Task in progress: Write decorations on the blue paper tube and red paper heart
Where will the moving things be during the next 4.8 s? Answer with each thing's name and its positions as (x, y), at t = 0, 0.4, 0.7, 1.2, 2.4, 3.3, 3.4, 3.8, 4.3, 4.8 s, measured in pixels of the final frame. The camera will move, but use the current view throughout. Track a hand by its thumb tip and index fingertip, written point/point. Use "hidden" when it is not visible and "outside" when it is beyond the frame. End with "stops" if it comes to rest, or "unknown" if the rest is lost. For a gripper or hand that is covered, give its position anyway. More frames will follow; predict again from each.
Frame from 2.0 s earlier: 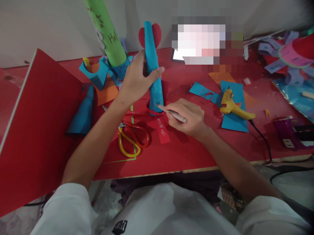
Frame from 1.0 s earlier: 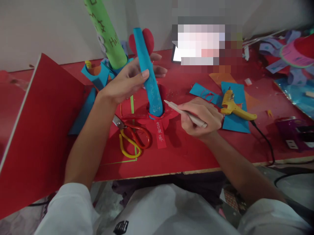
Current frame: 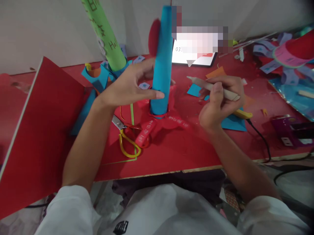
white marker pen: (214, 90) (215, 85) (211, 87) (186, 99) (180, 101) (178, 104) (179, 104) (178, 104) (180, 107) (177, 107)
left hand: (170, 99)/(165, 84) (168, 74)/(162, 65) (167, 77)/(166, 74) unknown

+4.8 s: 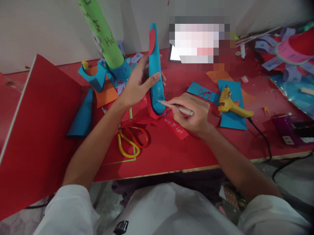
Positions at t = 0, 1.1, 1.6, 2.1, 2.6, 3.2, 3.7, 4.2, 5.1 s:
blue paper tube craft with red heart and base: (156, 77) (155, 78) (155, 78) (155, 78) (155, 77) (153, 70) (149, 75) (162, 69) (156, 73)
white marker pen: (176, 107) (176, 106) (177, 107) (176, 108) (176, 110) (213, 87) (217, 82) (214, 71) (174, 90)
left hand: (163, 76)/(160, 60) (163, 75)/(159, 61) (164, 76)/(159, 61) (163, 76)/(159, 60) (163, 75)/(158, 60) (169, 66)/(153, 56) (157, 86)/(159, 74) (179, 76)/(164, 67) (166, 75)/(154, 78)
right hand: (173, 105)/(169, 106) (174, 105)/(170, 106) (173, 105)/(170, 107) (174, 107)/(170, 108) (174, 108)/(170, 111) (215, 81)/(205, 84) (221, 76)/(210, 79) (210, 73)/(202, 71) (167, 103)/(170, 95)

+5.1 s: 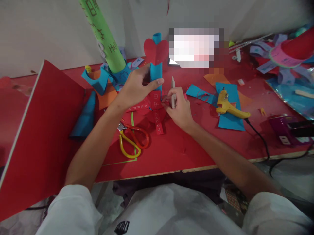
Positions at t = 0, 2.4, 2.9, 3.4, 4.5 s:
blue paper tube craft with red heart and base: (156, 77) (185, 81) (209, 69) (175, 85) (164, 83)
white marker pen: (173, 93) (200, 86) (221, 82) (190, 95) (196, 91)
left hand: (165, 79)/(154, 82) (146, 87)/(147, 87) (155, 104)/(150, 105) (154, 70)/(157, 68) (172, 82)/(162, 82)
right hand: (167, 105)/(170, 98) (185, 90)/(196, 82) (213, 74)/(214, 79) (171, 102)/(184, 91) (190, 86)/(186, 101)

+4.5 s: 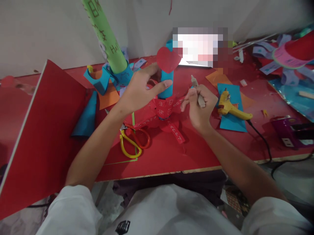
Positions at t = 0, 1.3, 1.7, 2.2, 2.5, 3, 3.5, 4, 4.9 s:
blue paper tube craft with red heart and base: (166, 84) (173, 83) (173, 83) (174, 83) (174, 83) (174, 82) (174, 92) (177, 96) (176, 95)
white marker pen: (198, 91) (197, 97) (195, 97) (195, 97) (194, 97) (201, 102) (202, 107) (201, 106) (196, 104)
left hand: (174, 82)/(164, 82) (180, 90)/(172, 83) unknown
right hand: (192, 87)/(188, 102) (193, 105)/(190, 92) (192, 105)/(188, 92) (191, 105)/(186, 92) (191, 105)/(187, 92) (200, 113)/(194, 96) (197, 122)/(195, 108) (198, 118)/(195, 103) (197, 116)/(191, 100)

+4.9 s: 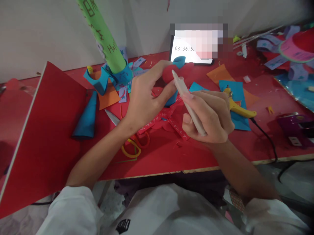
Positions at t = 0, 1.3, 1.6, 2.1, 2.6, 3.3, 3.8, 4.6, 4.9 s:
white marker pen: (189, 103) (192, 103) (196, 104) stops
left hand: (184, 87)/(176, 77) (187, 87)/(178, 80) (183, 89)/(171, 84) (187, 88)/(172, 83) (186, 85)/(174, 81) (187, 86)/(174, 83) (185, 88)/(176, 84) (185, 90)/(172, 85) (184, 89)/(173, 82)
right hand: (190, 116)/(184, 99) (191, 115)/(187, 100) (160, 103)/(167, 89) (191, 114)/(191, 98) (190, 114)/(190, 98) (190, 116)/(192, 97) (191, 114)/(190, 96) (186, 111)/(186, 89) (191, 118)/(193, 97)

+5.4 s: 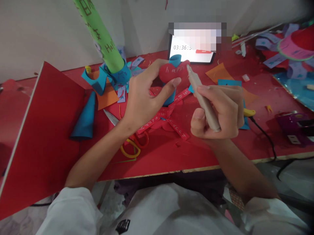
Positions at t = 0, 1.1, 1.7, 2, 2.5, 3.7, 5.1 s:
white marker pen: (203, 99) (197, 102) (197, 102) (196, 102) (194, 101) (197, 101) (195, 104)
left hand: (185, 88)/(173, 79) (187, 87)/(177, 78) (187, 83)/(177, 80) stops
right hand: (200, 109)/(197, 88) (194, 112)/(192, 98) (194, 113)/(191, 97) (193, 113)/(191, 98) (193, 111)/(191, 98) (194, 112)/(192, 94) (192, 114)/(189, 99)

